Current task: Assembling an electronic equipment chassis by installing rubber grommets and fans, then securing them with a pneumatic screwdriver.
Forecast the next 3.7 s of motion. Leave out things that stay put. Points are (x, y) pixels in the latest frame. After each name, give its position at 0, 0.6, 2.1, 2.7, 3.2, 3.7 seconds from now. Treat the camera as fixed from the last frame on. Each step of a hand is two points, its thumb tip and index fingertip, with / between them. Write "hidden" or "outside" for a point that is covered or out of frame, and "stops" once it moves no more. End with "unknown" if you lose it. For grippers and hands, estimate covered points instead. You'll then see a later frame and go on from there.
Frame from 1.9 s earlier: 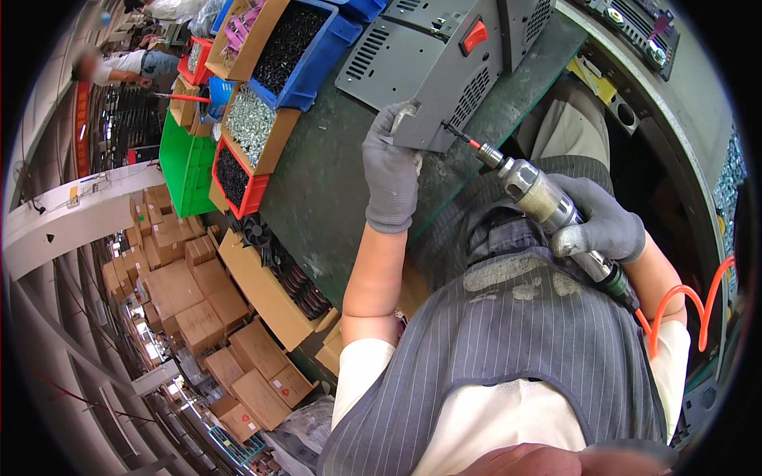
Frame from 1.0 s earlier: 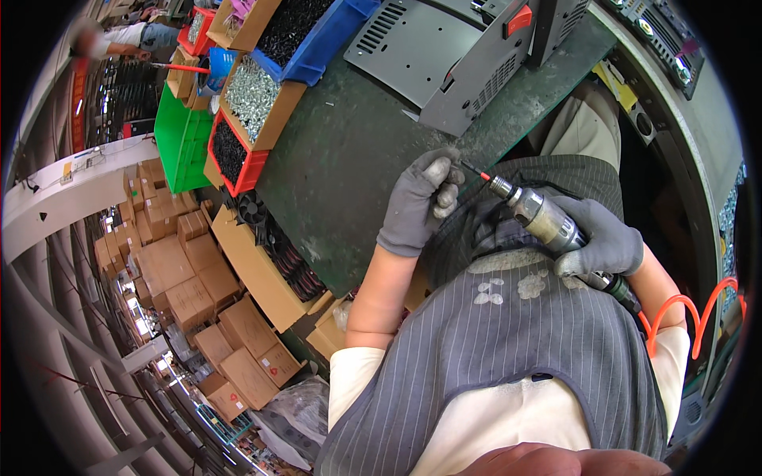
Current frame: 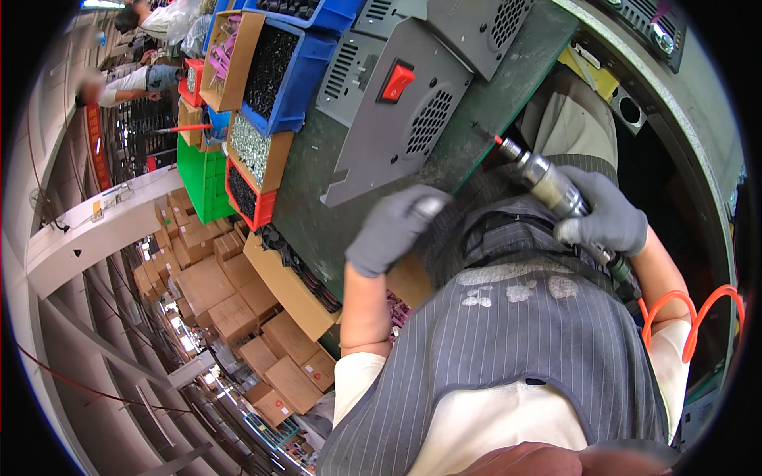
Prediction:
pneumatic screwdriver with orange hose: (560, 196) (527, 137) (681, 179) (675, 150) (643, 136) (643, 136)
gray L-shaped chassis with fan: (387, 113) (396, 108) (402, 108) (402, 104) (303, 257) (297, 261)
gray L-shaped chassis with fan: (476, 26) (476, 26) (476, 26) (476, 26) (476, 26) (457, 15)
left hand: (433, 197)/(439, 190) (416, 84)/(428, 80) (324, 101)/(291, 87) (412, 181)/(380, 141) (250, 245)/(254, 209) (285, 289)/(257, 281)
right hand: (561, 240)/(549, 188) (557, 209)/(544, 162) (671, 154)/(664, 166) (660, 120)/(652, 132) (599, 137)/(593, 121) outside

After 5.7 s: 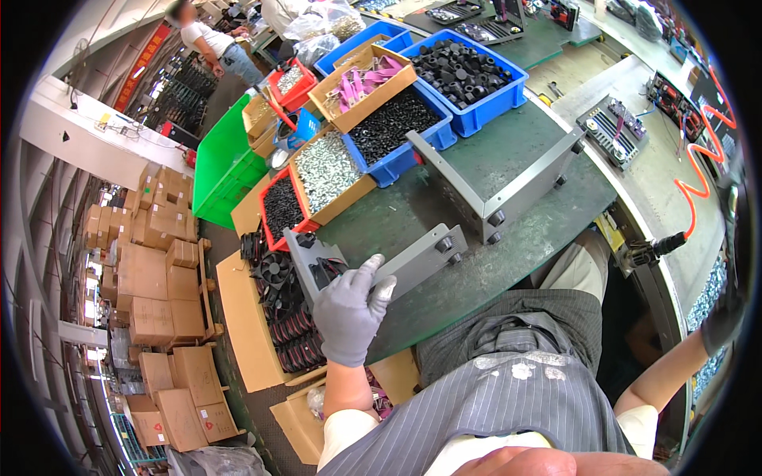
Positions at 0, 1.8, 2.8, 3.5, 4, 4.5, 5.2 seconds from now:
pneumatic screwdriver with orange hose: (649, 251) (649, 251) (649, 251) (649, 251) (649, 251) (642, 268) (640, 269)
gray L-shaped chassis with fan: (512, 190) (512, 190) (522, 187) (540, 188) (533, 191) stops
black front panel with purple ribbon cable: (732, 244) (439, 194) stops
black front panel with purple ribbon cable: (613, 131) (613, 131) (573, 120) (551, 128) stops
left hand: (409, 275)/(390, 255) (478, 209)/(477, 165) (529, 205)/(517, 184) (535, 207)/(518, 190) (385, 129)/(387, 111) (278, 207)/(270, 204) (280, 202)/(281, 197)
right hand: (731, 288)/(735, 269) (714, 191)/(710, 182) (597, 118)/(594, 97) (569, 132)/(565, 139) (626, 181)/(620, 185) (649, 270)/(636, 254) (652, 266)/(637, 257)

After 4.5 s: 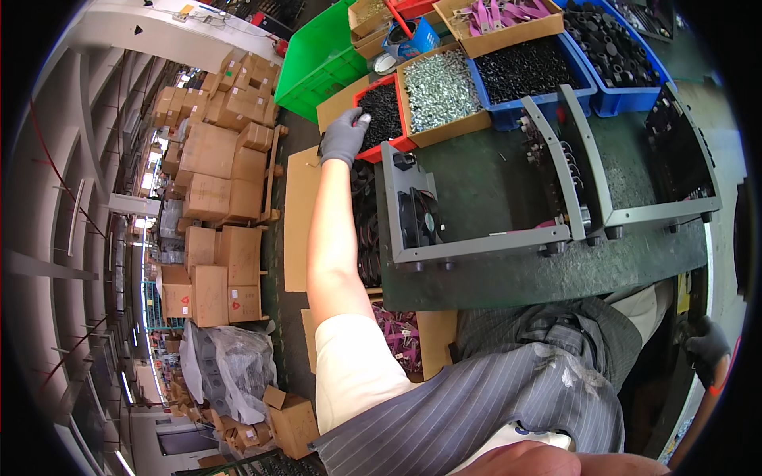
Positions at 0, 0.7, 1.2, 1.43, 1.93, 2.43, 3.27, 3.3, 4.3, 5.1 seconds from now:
pneumatic screwdriver with orange hose: (693, 351) (693, 351) (696, 354) (697, 367) (669, 383) (641, 350) (675, 369) (675, 368) hidden hidden
gray L-shaped chassis with fan: (643, 208) (643, 208) (643, 208) (643, 208) (643, 208) (643, 208) (643, 208) (643, 208) (665, 215) (646, 203)
left hand: (373, 115)/(365, 111) (376, 111)/(378, 106) (356, 102)/(363, 96) (352, 101)/(359, 96) (353, 85)/(363, 80) (573, 316)/(572, 334) (654, 254)/(654, 263) (655, 257)/(652, 264) (703, 187)/(679, 178) (679, 263)/(687, 256)
right hand: (693, 348)/(692, 324) (697, 345)/(691, 326) (700, 343)/(692, 326) (703, 366)/(698, 345) (668, 414)/(679, 368) (637, 354)/(617, 334) (642, 396)/(638, 343) (641, 396)/(638, 343) (700, 337)/(698, 298) (691, 350)/(693, 305)

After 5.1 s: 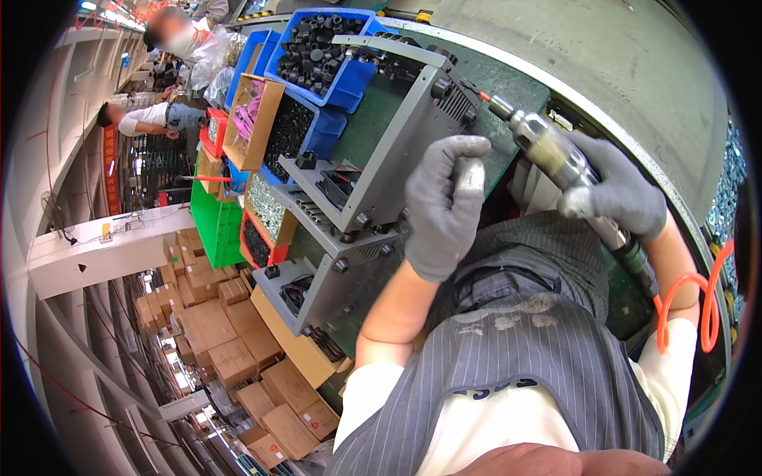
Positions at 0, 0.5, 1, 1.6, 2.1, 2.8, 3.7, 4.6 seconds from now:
pneumatic screwdriver with orange hose: (569, 173) (558, 235) (543, 242) (568, 168) (559, 156) (565, 201) (535, 249) (559, 195)
gray L-shaped chassis with fan: (393, 155) (393, 155) (393, 155) (393, 155) (406, 163) (400, 153) stops
left hand: (469, 159)/(478, 139) (450, 170)/(474, 172) (443, 162)/(475, 175) (424, 119)/(388, 89) (433, 136)/(421, 123) (433, 184)/(445, 167) (428, 183)/(450, 177) (478, 208)/(450, 173)
right hand: (568, 211)/(544, 159) (565, 275)/(541, 217) (549, 282)/(530, 233) (574, 192)/(545, 157) (560, 172)/(535, 140) (572, 236)/(547, 185) (541, 290)/(521, 237) (560, 230)/(545, 163)

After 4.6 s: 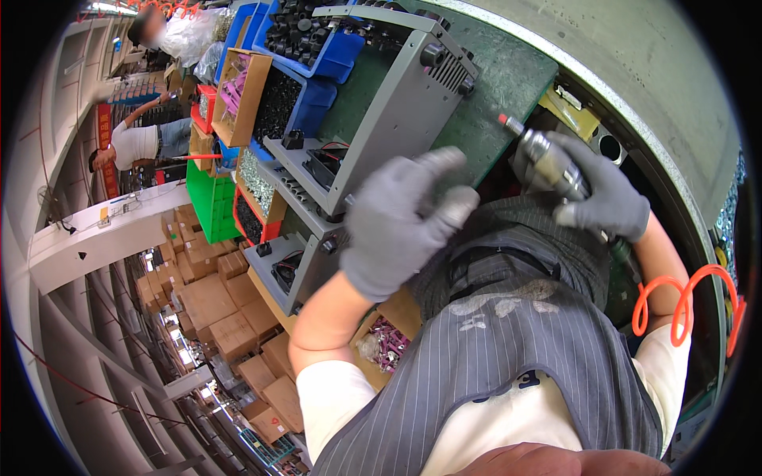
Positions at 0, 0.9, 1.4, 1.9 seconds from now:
pneumatic screwdriver with orange hose: (564, 178) (557, 129) (569, 181) (528, 241)
gray L-shaped chassis with fan: (393, 125) (403, 124) (410, 122) (410, 122)
left hand: (475, 190)/(445, 150) (405, 138)/(401, 127) (407, 193)/(400, 179) (407, 217)/(429, 211)
right hand: (563, 216)/(550, 143) (562, 156)/(537, 87) (563, 217)/(549, 153) (528, 264)/(511, 219)

